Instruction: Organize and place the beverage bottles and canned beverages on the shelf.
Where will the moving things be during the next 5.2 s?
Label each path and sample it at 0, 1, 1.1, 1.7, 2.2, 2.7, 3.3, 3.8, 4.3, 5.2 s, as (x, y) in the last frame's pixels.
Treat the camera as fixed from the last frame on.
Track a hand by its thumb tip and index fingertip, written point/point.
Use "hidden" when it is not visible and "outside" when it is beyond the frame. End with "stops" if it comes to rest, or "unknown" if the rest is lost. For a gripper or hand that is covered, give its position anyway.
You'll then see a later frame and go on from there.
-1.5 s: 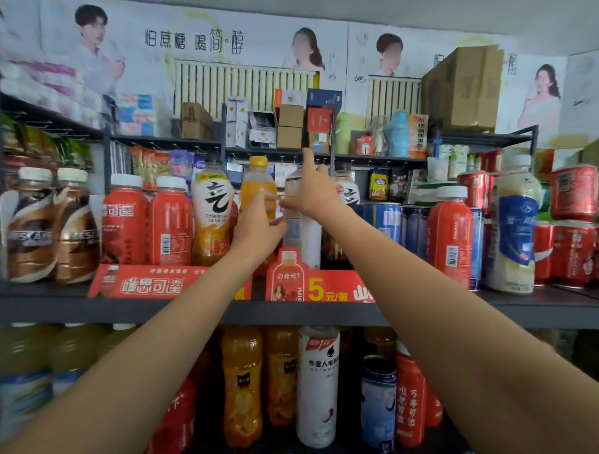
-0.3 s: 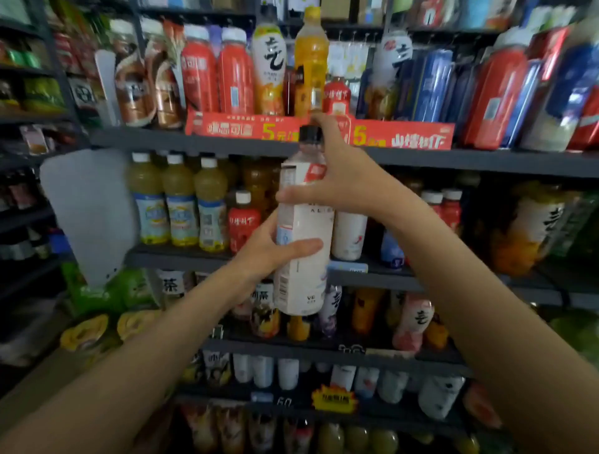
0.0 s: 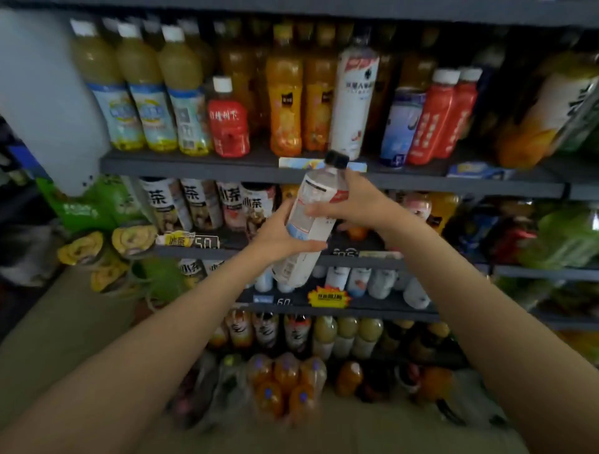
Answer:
white electrolyte water bottle with black cap: (309, 223) (372, 218) (371, 218) (313, 294) (314, 275) (305, 275) stops
yellow and navy milk tea bottle: hidden (294, 214) (294, 214) (294, 214) (294, 214) (294, 214) (294, 214) (294, 214) (292, 216) (434, 163)
left hand: (328, 238)/(312, 197) (339, 241)/(341, 225) (341, 239)/(341, 221) (300, 302)/(292, 286) (303, 295)/(303, 275) (293, 286)/(296, 265) (307, 240)/(313, 239) (279, 226)/(286, 219) (282, 217)/(282, 190) (463, 174)/(464, 153)
right hand: (299, 207)/(320, 176) (360, 216)/(390, 201) (359, 217)/(389, 198) (296, 300)/(318, 278) (300, 277)/(321, 265) (299, 266)/(314, 261) (323, 223)/(326, 219) (309, 204)/(340, 186) (278, 196)/(299, 182) (460, 132)/(478, 110)

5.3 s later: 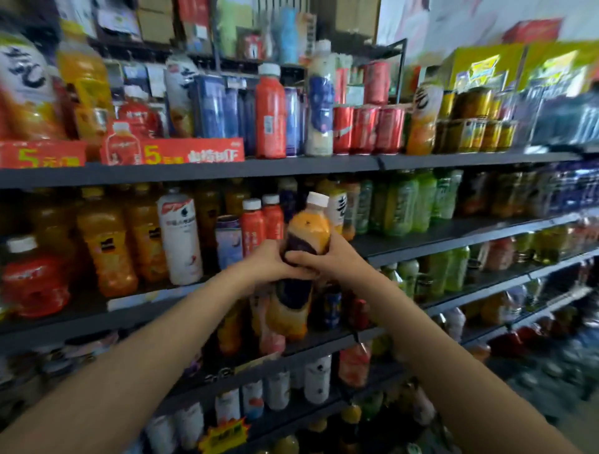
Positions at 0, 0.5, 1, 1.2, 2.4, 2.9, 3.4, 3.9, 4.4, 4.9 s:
yellow and navy milk tea bottle: (298, 269) (386, 254) (383, 231) (382, 225) (347, 218) (330, 219) (336, 216) (334, 211) stops
orange sparkling water bottle with white label: (335, 204) (335, 204) (335, 204) (334, 212) (309, 218) (309, 219) (310, 220) (330, 231) (276, 340) (190, 363)
left hand: (317, 275)/(313, 256) (405, 258)/(399, 250) (340, 218)/(310, 210) (343, 218)/(317, 210) (319, 224)/(297, 211) (319, 224)/(297, 210) (324, 228)/(300, 213) (336, 253)/(335, 227) (291, 363)/(269, 335) (195, 383)/(177, 364)
right hand: (279, 254)/(301, 236) (391, 235)/(392, 229) (381, 222)/(382, 225) (382, 221)/(382, 219) (342, 223)/(361, 215) (329, 221)/(340, 208) (336, 225)/(342, 213) (318, 221)/(328, 207) (269, 352)/(273, 315) (175, 383)/(194, 345)

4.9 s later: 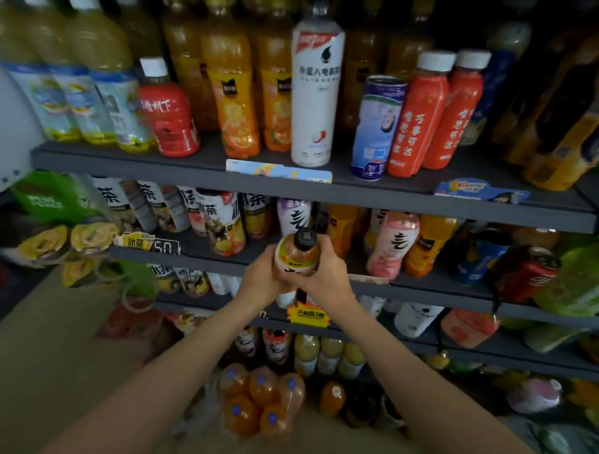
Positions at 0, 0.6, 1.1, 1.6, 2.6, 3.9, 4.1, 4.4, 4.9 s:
orange sparkling water bottle with white label: (298, 256) (261, 220) (260, 228) stops
orange juice bottle with yellow cap: (341, 227) (341, 227) (341, 227) (344, 229) (160, 257) (91, 77) (134, 78) (175, 86) (165, 79)
red hawthorn drink bottle with white cap: (168, 111) (168, 111) (168, 111) (168, 111) (168, 111) (163, 112) (172, 98) (172, 96) (143, 91)
left hand: (298, 276)/(285, 249) (253, 232)/(254, 223) (254, 237)/(248, 233) (294, 247)/(294, 243) (165, 209)/(166, 222) (104, 101)/(103, 71) (146, 108)/(142, 81) (185, 96)/(171, 86) (155, 92)/(156, 97)
right hand: (279, 272)/(306, 239) (251, 227)/(277, 212) (304, 250)/(306, 245) (322, 233)/(349, 236) (143, 259)/(172, 266) (145, 115)/(190, 89) (160, 102)/(210, 70) (163, 106)/(213, 68) (145, 109)/(184, 59)

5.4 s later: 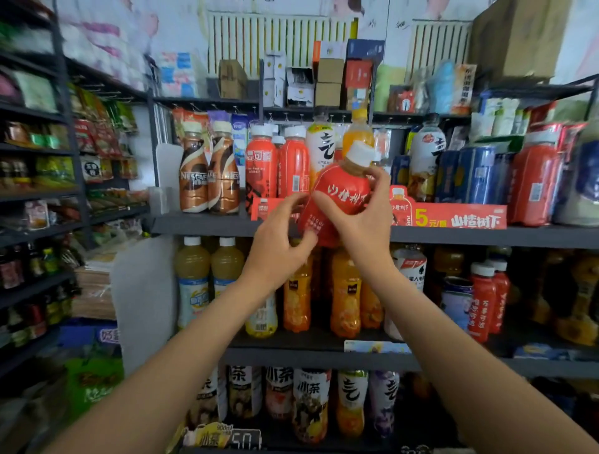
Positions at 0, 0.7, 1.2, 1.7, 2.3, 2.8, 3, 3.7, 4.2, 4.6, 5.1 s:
orange juice bottle with yellow cap: (298, 290) (298, 290) (298, 290) (298, 290) (298, 290) (298, 290) (296, 289) (295, 299) (294, 306) (295, 279) (292, 285)
red hawthorn drink bottle with white cap: (338, 197) (402, 155) (392, 174) (388, 184) stops
orange juice bottle with yellow cap: (358, 134) (358, 134) (358, 134) (357, 156) (331, 246) (325, 299) (329, 293) (322, 293) (319, 293) (320, 293) (322, 289)
left hand: (318, 223)/(310, 189) (341, 164)/(341, 152) (342, 173)/(346, 163) (323, 171)/(330, 160) (361, 274)/(348, 236) (317, 309)/(309, 275) (295, 275)/(302, 235) (299, 267)/(311, 235) (300, 272)/(309, 238) (301, 287)/(301, 258) (315, 307)/(310, 304)
right hand: (313, 195)/(358, 165) (380, 155)/(409, 132) (372, 151)/(397, 127) (336, 146)/(369, 101) (313, 226)/(320, 180) (317, 295)/(337, 267) (320, 290)/(345, 267) (310, 284)/(332, 257) (306, 300)/(338, 271) (308, 316)/(359, 288) (309, 315)/(327, 294)

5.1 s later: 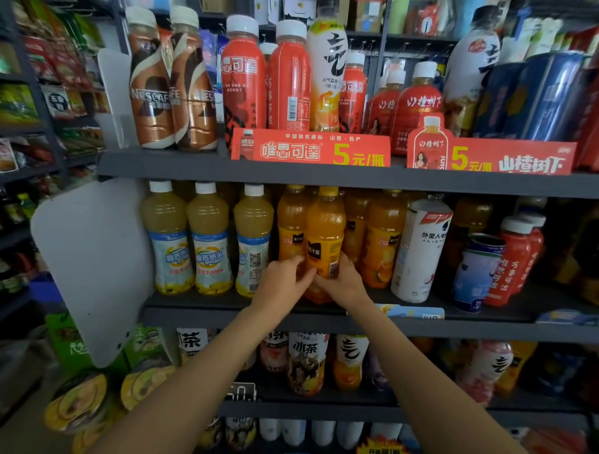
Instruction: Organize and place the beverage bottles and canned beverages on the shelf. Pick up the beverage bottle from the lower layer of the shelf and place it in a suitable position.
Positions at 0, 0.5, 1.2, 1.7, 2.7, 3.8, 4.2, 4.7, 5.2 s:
white electrolyte water bottle with black cap: (420, 249) (420, 249) (429, 236) (426, 249) outside (436, 402) outside outside outside
left hand: (316, 266)/(309, 260) (302, 274)/(306, 242) (318, 295)/(329, 263) (391, 287)/(380, 251) outside/(375, 444) (412, 437)/(399, 395) outside/(360, 453) outside/(385, 446) (393, 451)/(384, 434)
right hand: (307, 273)/(329, 249) (315, 269)/(339, 257) (391, 242)/(434, 230) (407, 249)/(437, 235) outside/(413, 431) (433, 406)/(460, 376) outside outside outside

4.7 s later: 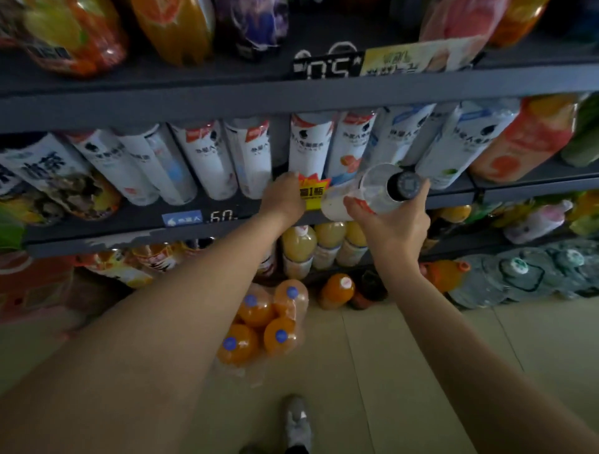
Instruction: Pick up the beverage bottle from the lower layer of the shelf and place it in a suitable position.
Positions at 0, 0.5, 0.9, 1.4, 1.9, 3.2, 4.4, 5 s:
white electrolyte water bottle with black cap: (368, 192) (446, 181) (457, 147) (402, 156) (385, 154) (377, 146) (364, 143) (364, 143)
white electrolyte water bottle with red stripe: (310, 145) (310, 145) (310, 145) (313, 145) (290, 145) (289, 145) (289, 145) hidden
white and blue grapefruit drink bottle: (352, 143) (352, 143) (355, 140) (343, 141) (343, 141) (325, 141) (326, 142) (350, 122)
left hand: (296, 196)/(299, 184) (307, 185)/(296, 169) (382, 168)/(370, 148) (319, 163)/(284, 162) (301, 149)/(253, 148) (331, 149)/(301, 143) (313, 160)/(306, 168) (379, 3)/(351, 44)
right hand: (350, 194)/(406, 172) (422, 179)/(475, 164) (425, 142)/(463, 125) (369, 159)/(399, 126) (357, 155)/(387, 120) (353, 148)/(388, 130) (354, 169)/(357, 178) outside/(409, 38)

